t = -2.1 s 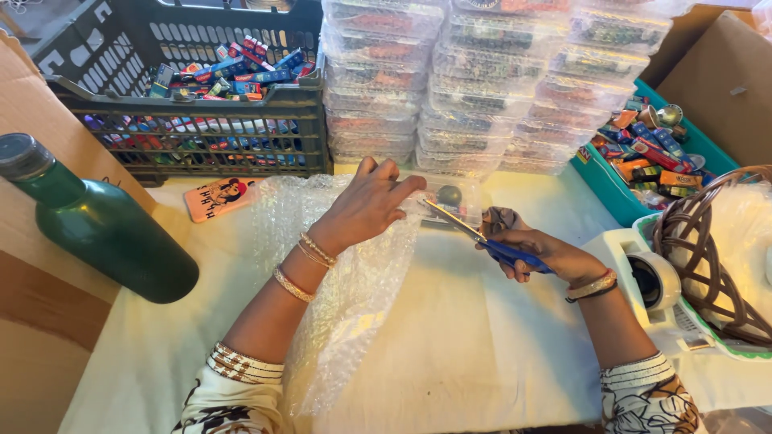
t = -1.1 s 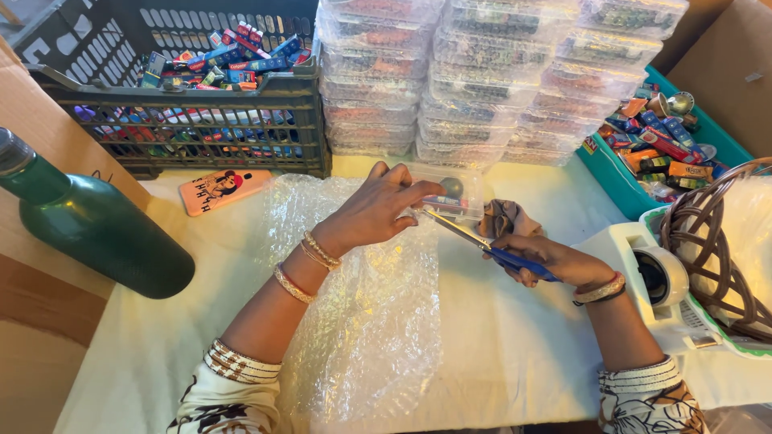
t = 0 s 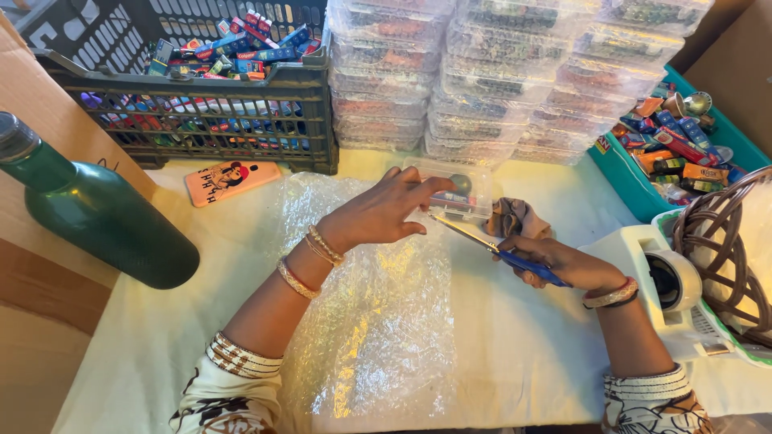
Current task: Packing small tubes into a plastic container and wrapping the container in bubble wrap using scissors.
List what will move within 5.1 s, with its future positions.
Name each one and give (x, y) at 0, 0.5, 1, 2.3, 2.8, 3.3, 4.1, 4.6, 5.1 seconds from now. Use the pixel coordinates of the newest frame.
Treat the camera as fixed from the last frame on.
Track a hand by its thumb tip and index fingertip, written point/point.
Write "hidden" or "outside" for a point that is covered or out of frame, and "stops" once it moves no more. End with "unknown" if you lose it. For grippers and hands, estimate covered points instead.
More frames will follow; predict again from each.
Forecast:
left hand: (424, 235)/(453, 184) (425, 235)/(453, 190) (417, 232)/(441, 192) (421, 234)/(445, 205) (426, 232)/(432, 211) (427, 238)/(428, 212) (451, 263)/(453, 257) stops
right hand: (524, 276)/(498, 255) (520, 281)/(494, 264) (522, 283)/(497, 264) (512, 283)/(492, 271) (516, 279)/(495, 272) (522, 275)/(493, 270) (525, 273)/(497, 276) (514, 279)/(497, 275) (529, 276)/(507, 277)

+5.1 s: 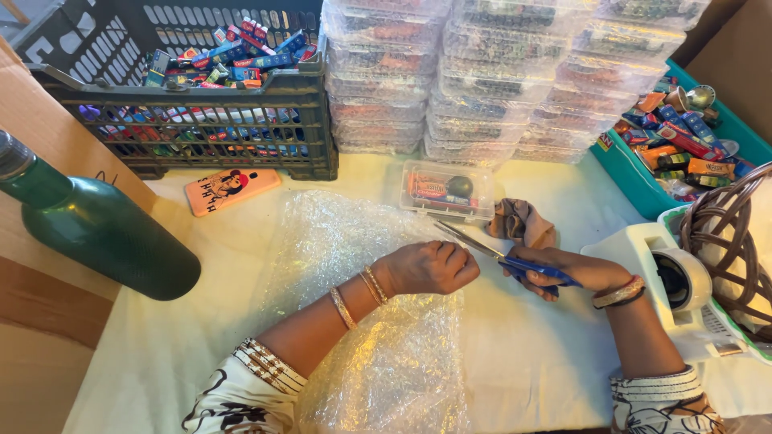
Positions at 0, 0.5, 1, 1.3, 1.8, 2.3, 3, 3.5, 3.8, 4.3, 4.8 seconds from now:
blue-handled scissors: (502, 258) (503, 256) (499, 255) (497, 254) (502, 255) (506, 251) (505, 250) (504, 247) (502, 244) stops
left hand: (456, 264)/(457, 262) (454, 260)/(454, 257) (456, 263)/(455, 260) (458, 263)/(457, 261) (418, 227)/(421, 194) (416, 232)/(412, 217) (418, 229)/(416, 215) (416, 217)/(420, 210) (416, 215)/(420, 209) (412, 214)/(418, 204) (426, 237)/(435, 226)
right hand: (529, 277)/(507, 278) (524, 280)/(504, 275) (518, 275)/(502, 272) (518, 275)/(502, 274) (521, 277)/(504, 270) (526, 271)/(513, 270) (525, 272)/(511, 269) (527, 267)/(514, 265) (526, 264)/(513, 262) (524, 258)/(505, 256) (526, 261)/(504, 261)

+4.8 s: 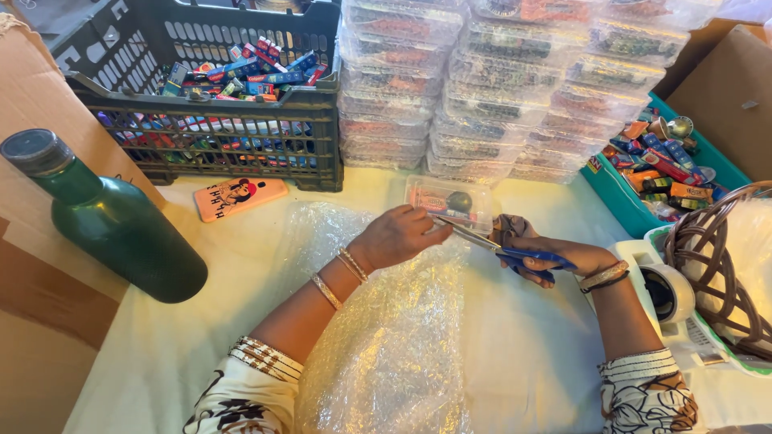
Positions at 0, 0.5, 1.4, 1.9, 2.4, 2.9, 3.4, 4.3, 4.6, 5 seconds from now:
blue-handled scissors: (499, 250) (498, 255) (499, 253) (501, 248) (493, 245) (493, 248) (494, 252) (486, 262) stops
left hand: (432, 242)/(442, 232) (444, 250)/(450, 245) (451, 256)/(453, 253) (449, 251)/(452, 249) (450, 255)/(450, 251) (450, 258)/(450, 254) (447, 264)/(454, 257) (435, 281)/(434, 275) stops
right hand: (526, 266)/(504, 268) (524, 275)/(503, 271) (522, 274)/(508, 270) (525, 270)/(511, 265) (512, 264)/(500, 258) (512, 275)/(498, 260) (516, 275)/(498, 265) (505, 282)/(502, 280) stops

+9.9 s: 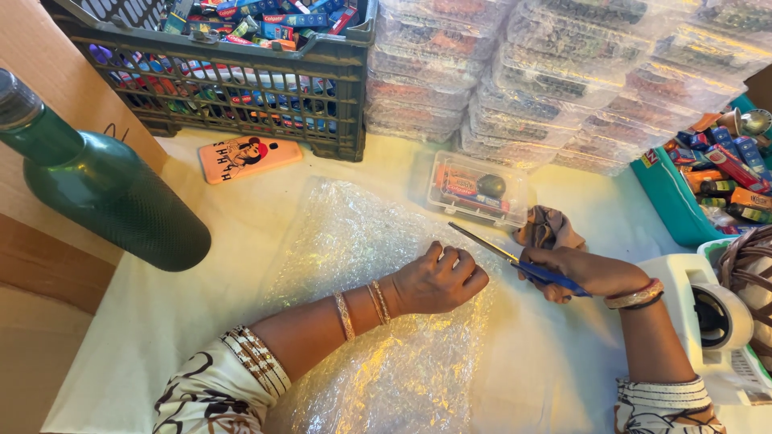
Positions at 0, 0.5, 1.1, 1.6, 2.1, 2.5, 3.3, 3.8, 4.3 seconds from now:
blue-handled scissors: (515, 260) (515, 255) (527, 273) (509, 264) (505, 264) (501, 261) (496, 261) stops
left hand: (468, 280)/(464, 269) (468, 278)/(464, 270) (469, 283)/(464, 274) (471, 286)/(466, 276) (473, 287)/(467, 275) (474, 288)/(467, 276) (474, 291)/(471, 279) (475, 290)/(474, 278) (450, 246)/(463, 220)
right hand: (536, 290)/(524, 283) (541, 278)/(516, 257) (548, 291)/(533, 294) (531, 285)/(518, 286) (522, 287)/(516, 284) (525, 280)/(509, 286) (519, 276)/(506, 285) (515, 279)/(509, 283) (514, 281)/(499, 287)

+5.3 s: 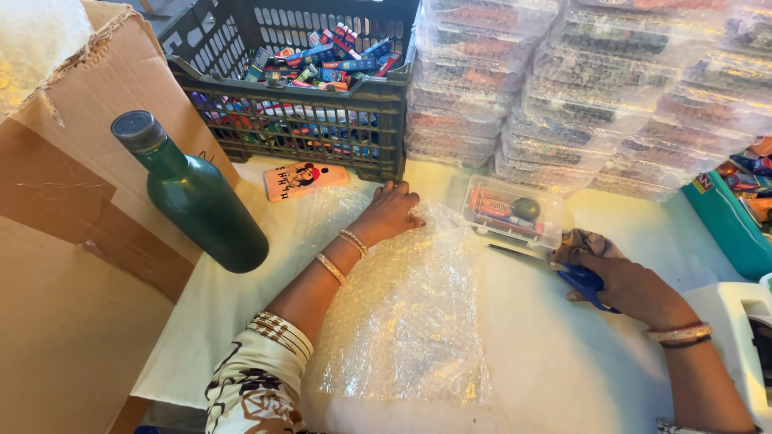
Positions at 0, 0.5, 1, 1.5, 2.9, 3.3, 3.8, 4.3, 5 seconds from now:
blue-handled scissors: (555, 266) (560, 278) (602, 289) (602, 289) (558, 275) (563, 284) (574, 299) (571, 293) (576, 301)
sheet of bubble wrap: (398, 301) (401, 314) (417, 325) (427, 329) (426, 330) (421, 328) stops
left hand: (420, 225)/(411, 208) (448, 238)/(440, 219) (474, 278)/(477, 249) (413, 228)/(407, 214) (469, 283)/(493, 268) (472, 288)/(486, 280) (469, 285)/(487, 275) (468, 282)/(485, 275) (480, 302)/(486, 291)
right hand: (564, 297)/(559, 256) (579, 301)/(571, 264) (487, 276)/(482, 238) (505, 280)/(496, 257) (576, 308)/(576, 288) (592, 329)/(579, 291) (602, 339)/(593, 308) (527, 293)/(526, 274) (601, 344)/(593, 306)

